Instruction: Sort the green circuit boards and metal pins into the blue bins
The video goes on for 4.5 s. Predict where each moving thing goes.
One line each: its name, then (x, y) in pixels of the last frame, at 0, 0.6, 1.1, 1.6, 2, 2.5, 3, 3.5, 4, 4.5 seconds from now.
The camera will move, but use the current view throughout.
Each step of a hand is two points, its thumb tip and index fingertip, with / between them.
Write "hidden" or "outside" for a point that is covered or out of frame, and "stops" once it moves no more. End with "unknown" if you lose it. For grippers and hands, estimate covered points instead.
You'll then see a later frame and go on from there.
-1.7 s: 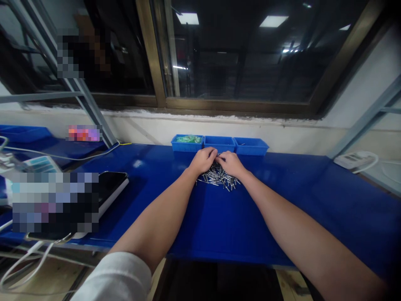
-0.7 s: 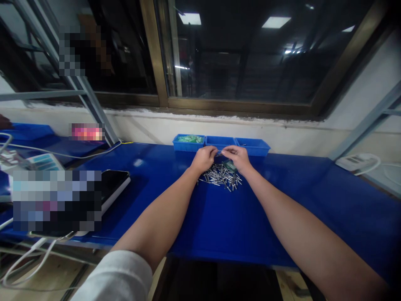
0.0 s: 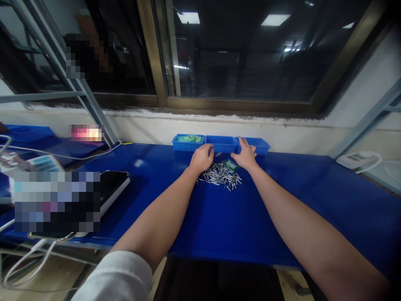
left hand: (213, 150)/(215, 147) (211, 151)/(215, 152) (214, 150)/(216, 154) (216, 154)/(220, 154) (216, 154)/(218, 155) (214, 153)/(214, 151) (209, 157)/(211, 156) (214, 158)/(214, 159) (215, 160)/(217, 163) (218, 155)/(220, 155)
right hand: (232, 153)/(237, 138) (214, 165)/(215, 163) (217, 156)/(215, 159) (220, 154)/(218, 157) (223, 155)/(220, 155) (233, 149)/(231, 151) unknown

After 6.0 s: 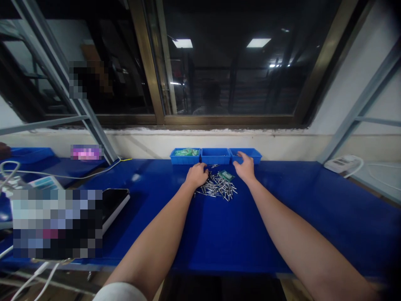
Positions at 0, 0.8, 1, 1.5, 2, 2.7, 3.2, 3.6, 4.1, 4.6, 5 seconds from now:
green circuit board in clear bag: (226, 176) (225, 172) (225, 171) (216, 167) (216, 164) (202, 168) hidden hidden hidden hidden hidden
pile of metal pins: (217, 187) (217, 187) (217, 187) (217, 187) (217, 187) (217, 187) (217, 187) (217, 187) (217, 187) (214, 182) (215, 176)
left hand: (207, 170)/(207, 166) (213, 171)/(212, 171) (216, 169)/(214, 167) (213, 167)/(215, 167) (215, 167)/(213, 163) (197, 159)/(199, 165) (197, 161)/(190, 154) (195, 162)/(185, 154) (197, 162)/(190, 153) (203, 187)/(197, 167) (215, 183)/(205, 167)
right hand: (235, 162)/(237, 153) (221, 169)/(221, 167) (222, 164)/(225, 164) (219, 169)/(220, 166) (218, 165)/(220, 162) (225, 166)/(224, 163) (226, 166)/(225, 163) (227, 172)/(235, 170) (219, 163)/(222, 170) (229, 194)/(231, 169) (216, 179)/(221, 167)

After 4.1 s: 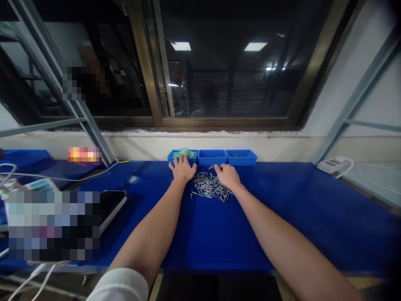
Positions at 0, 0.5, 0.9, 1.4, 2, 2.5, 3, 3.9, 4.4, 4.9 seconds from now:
pile of metal pins: (211, 186) (210, 183) (211, 177) (212, 175) (215, 175) stops
left hand: (195, 163)/(187, 155) (200, 188)/(194, 168) (212, 184)/(202, 168) (213, 177)/(209, 168) (214, 173)/(210, 165) (214, 168)/(215, 168) (212, 168)/(215, 168) (219, 177)/(212, 168) (219, 177)/(212, 168) (217, 172)/(213, 167)
right hand: (216, 165)/(219, 172) (226, 194)/(227, 170) (212, 181)/(217, 168) (215, 173)/(212, 170) (218, 168)/(217, 164) (217, 164)/(217, 164) (216, 167)/(216, 166) (219, 169)/(219, 167) (217, 170)/(216, 172) (217, 163)/(217, 165)

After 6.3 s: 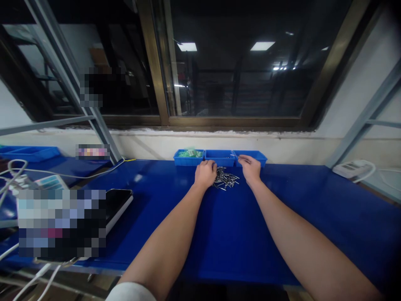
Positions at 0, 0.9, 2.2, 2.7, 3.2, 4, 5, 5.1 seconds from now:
metal pin: hidden hidden hidden hidden hidden hidden (228, 162) (234, 155)
left hand: (216, 165)/(215, 164) (223, 175)/(220, 170) (220, 168)/(218, 165) (216, 169)/(214, 165) (217, 171)/(216, 171) (221, 168)/(220, 171) (219, 165)/(219, 167) (219, 165)/(219, 167)
right hand: (239, 159)/(239, 156) (225, 173)/(224, 173) (234, 162)/(233, 161) (239, 165)/(237, 155) (226, 172)/(225, 174) (224, 165)/(226, 175) (236, 159)/(233, 160) (239, 158)/(238, 155)

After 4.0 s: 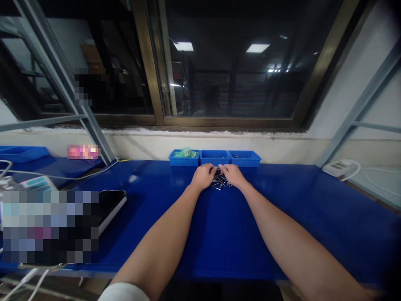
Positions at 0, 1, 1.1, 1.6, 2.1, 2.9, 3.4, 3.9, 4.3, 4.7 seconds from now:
metal pin: hidden (223, 162) (229, 156) hidden hidden hidden hidden hidden hidden hidden
right hand: (220, 165)/(222, 175) (230, 159)/(228, 160) (234, 158)/(233, 155) (224, 170)/(224, 168) (222, 173)/(220, 172) (220, 168)/(221, 167) (229, 160)/(227, 161) (231, 166)/(229, 160) (221, 173)/(221, 171) (221, 173)/(221, 175)

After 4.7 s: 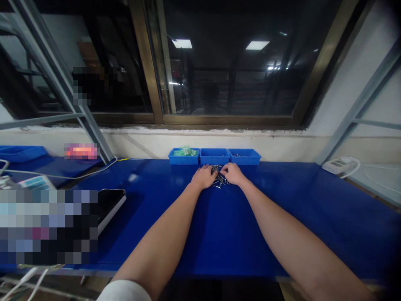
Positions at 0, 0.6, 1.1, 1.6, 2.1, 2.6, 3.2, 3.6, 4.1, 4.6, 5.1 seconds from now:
metal pin: hidden (218, 166) (225, 156) hidden hidden hidden hidden hidden hidden hidden hidden
right hand: (221, 171)/(221, 173) (221, 165)/(218, 165) (228, 161)/(228, 154) (225, 166)/(224, 161) (222, 172)/(222, 172) (220, 168)/(217, 170) (219, 167)/(219, 167) (223, 166)/(223, 154) (222, 169)/(220, 164) (220, 171)/(218, 172) (219, 167)/(218, 166)

